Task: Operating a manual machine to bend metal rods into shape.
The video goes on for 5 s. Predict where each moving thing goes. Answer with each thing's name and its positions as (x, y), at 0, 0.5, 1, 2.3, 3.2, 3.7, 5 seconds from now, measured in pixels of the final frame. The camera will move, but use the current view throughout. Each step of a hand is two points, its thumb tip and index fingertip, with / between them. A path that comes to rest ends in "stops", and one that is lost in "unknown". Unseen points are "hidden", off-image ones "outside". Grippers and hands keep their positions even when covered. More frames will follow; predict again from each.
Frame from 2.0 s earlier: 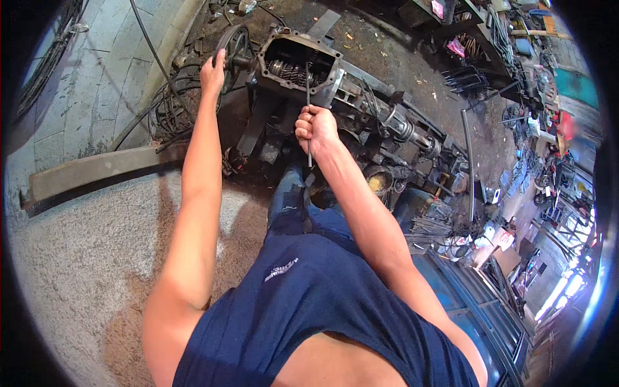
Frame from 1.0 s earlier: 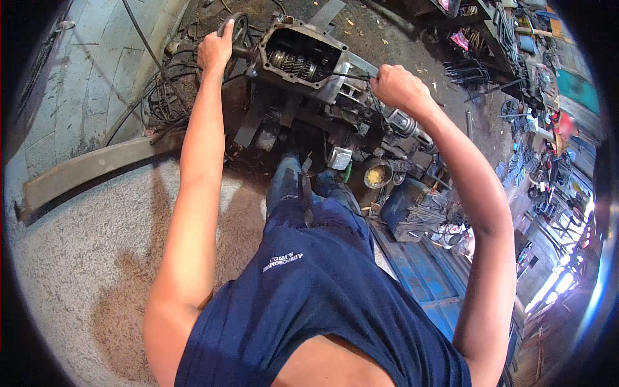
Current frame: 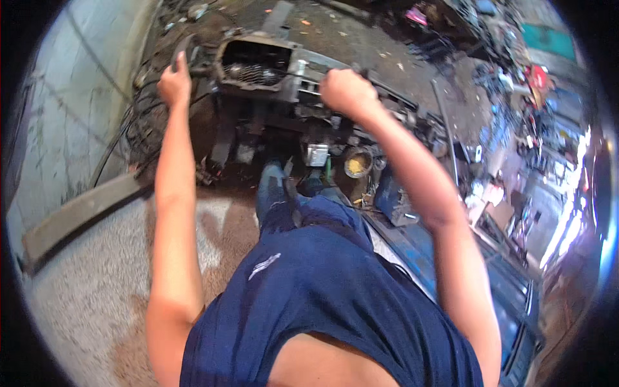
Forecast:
thin metal rod: (321, 85) (394, 181) (417, 161) (416, 127) (429, 135) (434, 137) (436, 138)
left hand: (183, 53)/(171, 67) (227, 109)/(211, 111) (315, 172)/(298, 166) (316, 155)/(321, 158) (367, 121)/(359, 116) (378, 78)/(368, 75) (365, 159)/(361, 146)
right hand: (327, 84)/(336, 90) (394, 201)/(390, 208) (410, 168)/(413, 163) (423, 134)/(421, 131) (437, 127)/(432, 121) (442, 126)/(432, 118) (433, 123)/(429, 112)

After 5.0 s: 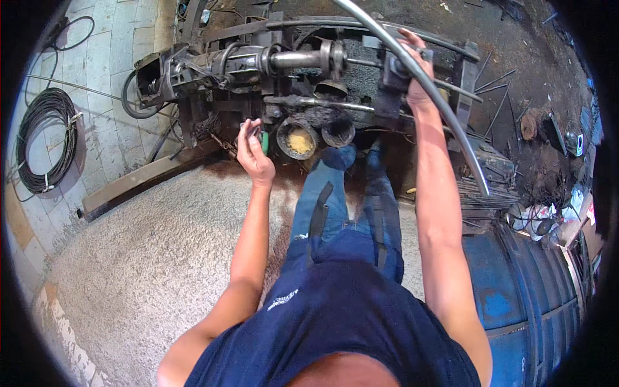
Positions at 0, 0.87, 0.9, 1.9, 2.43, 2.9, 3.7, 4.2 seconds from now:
thin metal rod: (416, 75) (406, 70) (405, 69) (400, 69) (416, 81) stops
sliding vise with long steel handle: (400, 70) (410, 71) (411, 73) (401, 69) (391, 60) (395, 73) (397, 69) (398, 69)
steel spindle with round die head: (309, 60) (307, 59) (307, 59) (297, 60) (301, 66) stops
left hand: (250, 136)/(249, 119) (261, 33)/(270, 22) (259, 34)/(268, 21) (259, 42)/(250, 26) (269, 104)/(252, 89) (272, 136)/(258, 127) (272, 142)/(267, 140) (273, 142)/(268, 141)
right hand: (403, 46)/(401, 31) (409, 46)/(399, 40) (409, 48)/(399, 42) (427, 61)/(428, 49) (418, 89)/(419, 85) (370, 50)/(381, 22) (382, 45)/(394, 34) (383, 47)/(397, 37)

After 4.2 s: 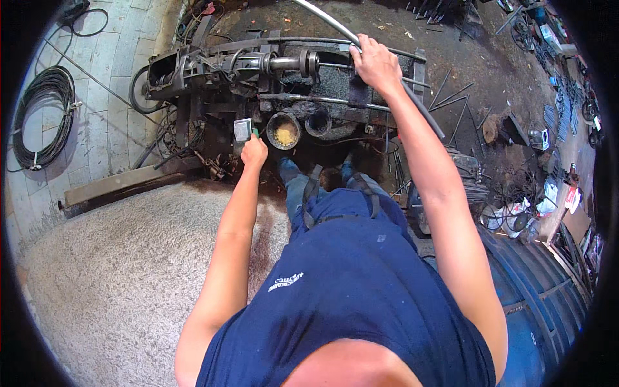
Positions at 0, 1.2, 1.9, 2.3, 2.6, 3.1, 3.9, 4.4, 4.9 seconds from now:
right hand: (352, 48)/(362, 43) (356, 47)/(367, 43) (356, 48)/(367, 43) (357, 48)/(368, 44) (357, 49)/(369, 44) (357, 49)/(369, 45) (358, 50)/(371, 43) (360, 49)/(373, 40) (364, 50)/(375, 36)

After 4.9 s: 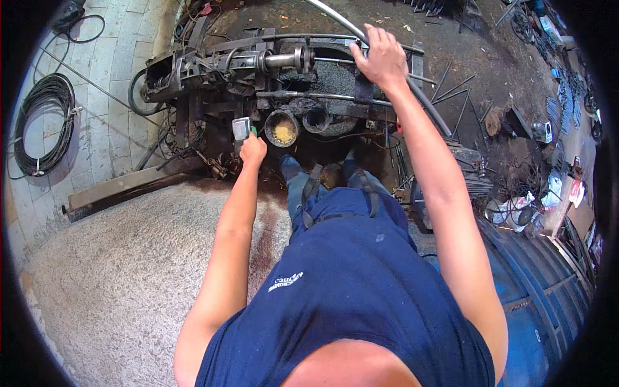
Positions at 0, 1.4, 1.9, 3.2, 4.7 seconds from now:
right hand: (358, 44)/(368, 30) (376, 50)/(368, 44) (386, 88)/(391, 84) (340, 33)/(352, 33) (342, 32)/(354, 33)

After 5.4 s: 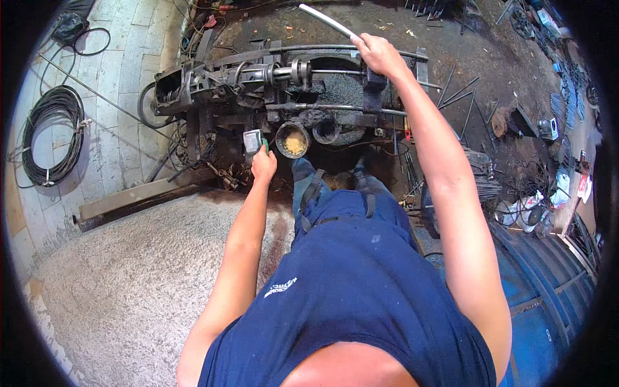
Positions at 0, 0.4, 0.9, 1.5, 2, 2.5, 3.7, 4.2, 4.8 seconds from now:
right hand: (352, 39)/(361, 44) (355, 38)/(363, 44) (355, 38)/(364, 44) (357, 38)/(366, 44) (357, 38)/(367, 43) (358, 38)/(368, 44) (359, 41)/(372, 46) stops

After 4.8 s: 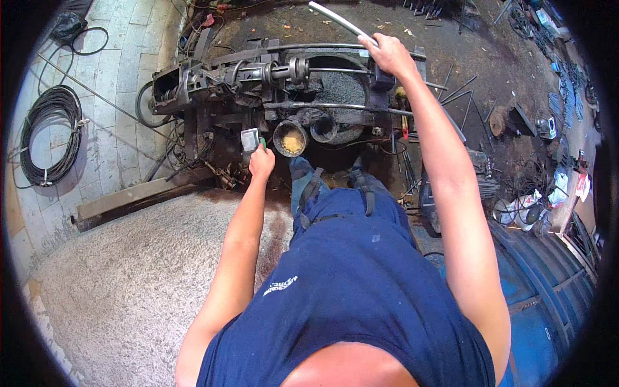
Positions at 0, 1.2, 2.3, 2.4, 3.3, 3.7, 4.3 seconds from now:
right hand: (360, 39)/(374, 45) (364, 39)/(377, 46) (367, 40)/(380, 48) (366, 41)/(380, 48) (370, 41)/(384, 47) stops

